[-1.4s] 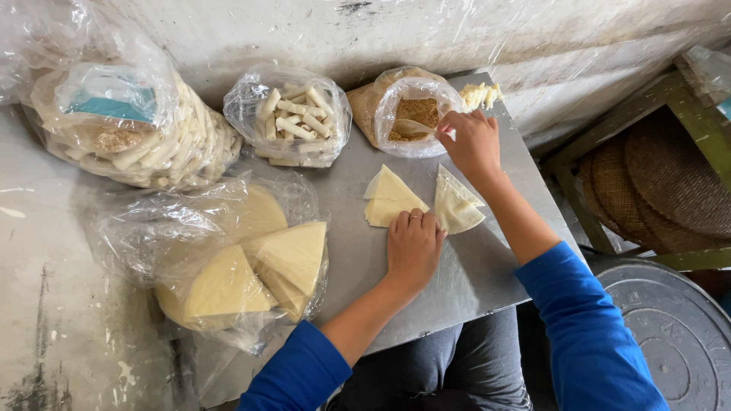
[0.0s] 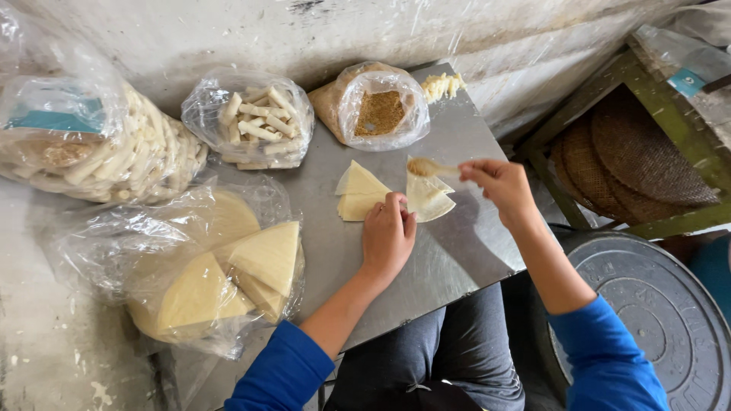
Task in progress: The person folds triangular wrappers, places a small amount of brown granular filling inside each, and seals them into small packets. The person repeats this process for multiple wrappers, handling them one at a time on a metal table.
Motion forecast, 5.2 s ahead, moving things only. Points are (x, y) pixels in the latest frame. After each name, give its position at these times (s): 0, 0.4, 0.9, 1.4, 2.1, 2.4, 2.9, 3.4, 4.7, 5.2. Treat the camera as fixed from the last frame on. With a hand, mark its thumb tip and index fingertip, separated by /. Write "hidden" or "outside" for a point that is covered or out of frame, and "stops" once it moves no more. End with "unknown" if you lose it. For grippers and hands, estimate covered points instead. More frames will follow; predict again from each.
small translucent plastic spoon: (435, 169) (439, 197) (440, 197) (443, 191) (380, 113) stops
left hand: (414, 215)/(404, 201) (414, 214)/(404, 201) (414, 215)/(406, 200) (414, 216)/(406, 199) (411, 221)/(404, 193) (413, 221)/(408, 189) (419, 223)/(418, 209) stops
right hand: (466, 171)/(461, 167) (469, 200)/(468, 194) (474, 196)/(472, 190) (477, 191)/(477, 186) (408, 126)/(416, 104) (451, 197)/(464, 194) (442, 207)/(445, 194) (435, 215)/(437, 200) (438, 203)/(437, 196) (435, 206)/(438, 195)

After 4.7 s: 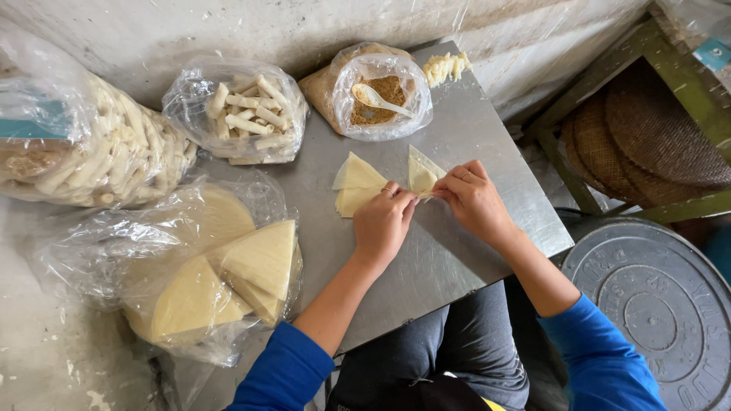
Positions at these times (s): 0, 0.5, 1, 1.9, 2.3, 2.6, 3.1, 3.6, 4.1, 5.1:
thin pale pastry wrapper: (425, 191) (426, 195) (425, 207) (432, 208) (429, 187) (309, 70) (245, 92) stops
left hand: (416, 200)/(411, 200) (415, 200)/(413, 200) (415, 215)/(415, 214) (407, 206)/(400, 186) (404, 208)/(405, 188) (408, 211)/(410, 193) (408, 201)/(405, 190) (409, 201)/(402, 192) (418, 196)/(404, 193) (423, 191)/(414, 177)
right hand: (439, 193)/(438, 185) (436, 197)/(440, 184) (437, 212)/(438, 205) (451, 210)/(434, 175) (437, 190)/(432, 173) (322, 85)/(326, 71) (395, 109)/(402, 101) (406, 107)/(410, 102) (401, 104)/(405, 102) (406, 103)/(405, 99)

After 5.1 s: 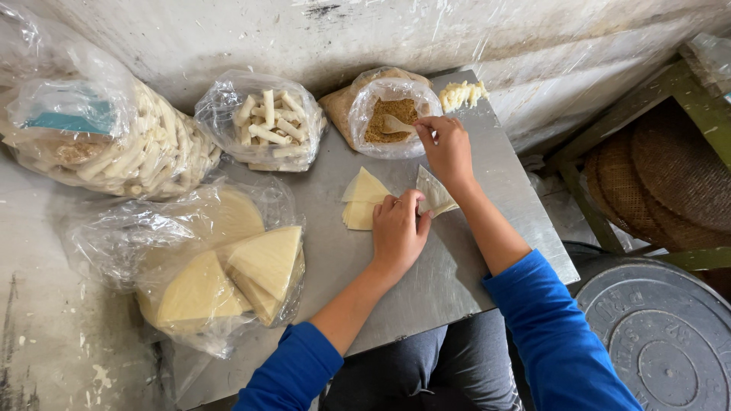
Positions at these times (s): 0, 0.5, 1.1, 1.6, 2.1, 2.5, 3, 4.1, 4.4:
small translucent plastic spoon: (403, 126) (434, 150) (451, 195) (441, 149) (396, 131) stops
left hand: (429, 212)/(420, 198) (424, 214)/(418, 199) (420, 217)/(415, 196) (419, 216)/(415, 192) (421, 221)/(418, 200) (426, 217)/(427, 210) (426, 204)/(421, 197) (421, 201)/(418, 200) (418, 198)/(414, 198)
right hand: (419, 127)/(419, 123) (470, 153)/(463, 150) (486, 200)/(482, 193) (471, 154)/(470, 152) (453, 201)/(466, 193) (450, 199)/(455, 182) (440, 209)/(446, 183) (437, 197)/(438, 193) (433, 192)/(449, 181)

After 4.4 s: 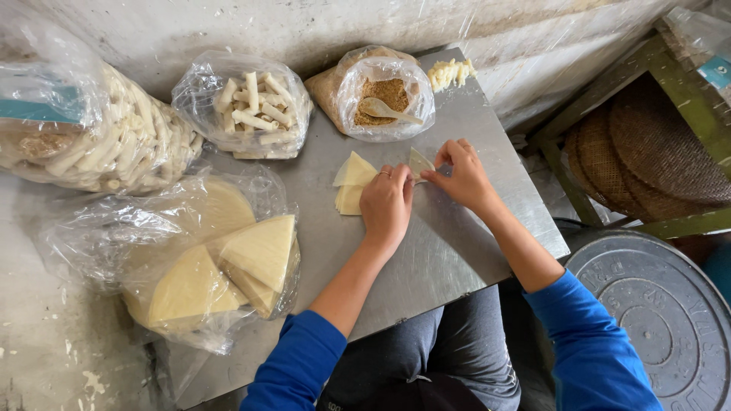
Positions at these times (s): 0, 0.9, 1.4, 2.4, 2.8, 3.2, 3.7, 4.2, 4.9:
thin pale pastry wrapper: (420, 174) (414, 157) (413, 144) hidden hidden hidden hidden hidden hidden
thin translucent wrapper piece: hidden (345, 171) (345, 171) (349, 174) (383, 142) (354, 157) (330, 149) (328, 149) (351, 147)
left hand: (411, 181)/(407, 180) (396, 173)/(375, 148) (394, 173)/(373, 149) (474, 268)/(447, 257) (435, 204)/(420, 222) (346, 144)/(355, 139) (323, 141)/(322, 133) (331, 142)/(330, 135) (353, 143)/(336, 132)
right hand: (425, 173)/(441, 162) (439, 172)/(418, 150) (423, 151)/(413, 135) (359, 185)/(354, 175) (386, 148)/(386, 139) (372, 171)/(370, 154) (365, 200)/(361, 194) (370, 189)/(370, 187) (367, 194)/(366, 191)

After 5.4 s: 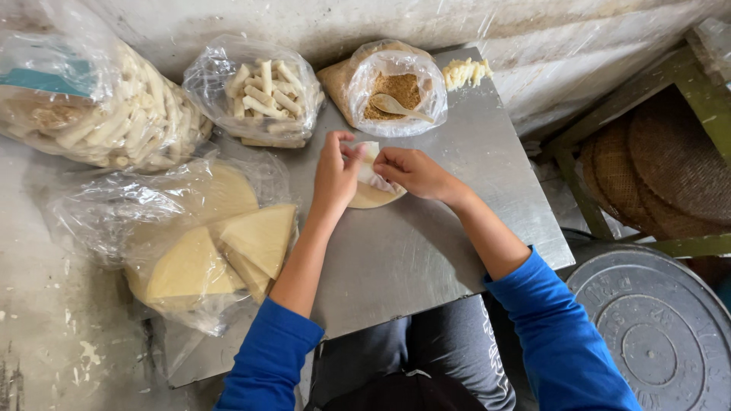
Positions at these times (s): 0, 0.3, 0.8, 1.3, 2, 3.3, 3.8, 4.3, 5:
thin translucent wrapper piece: (363, 153) (362, 153) (353, 143) (380, 150) (433, 187) stops
thin triangular pastry wrapper: (376, 177) (369, 176) (398, 140) (427, 174) (430, 162) stops
left hand: (365, 146)/(351, 138) (362, 154)/(352, 135) (349, 144)/(337, 135) (372, 150)/(361, 140) (411, 186)/(403, 174) (420, 192)/(414, 172) stops
right hand: (376, 169)/(378, 174) (374, 180)/(375, 185) (427, 116)/(416, 124) (438, 203)/(429, 178) (435, 177)/(438, 173) (493, 101)/(479, 82) (487, 112)/(465, 85) (486, 105)/(465, 96) (455, 158)/(434, 148)

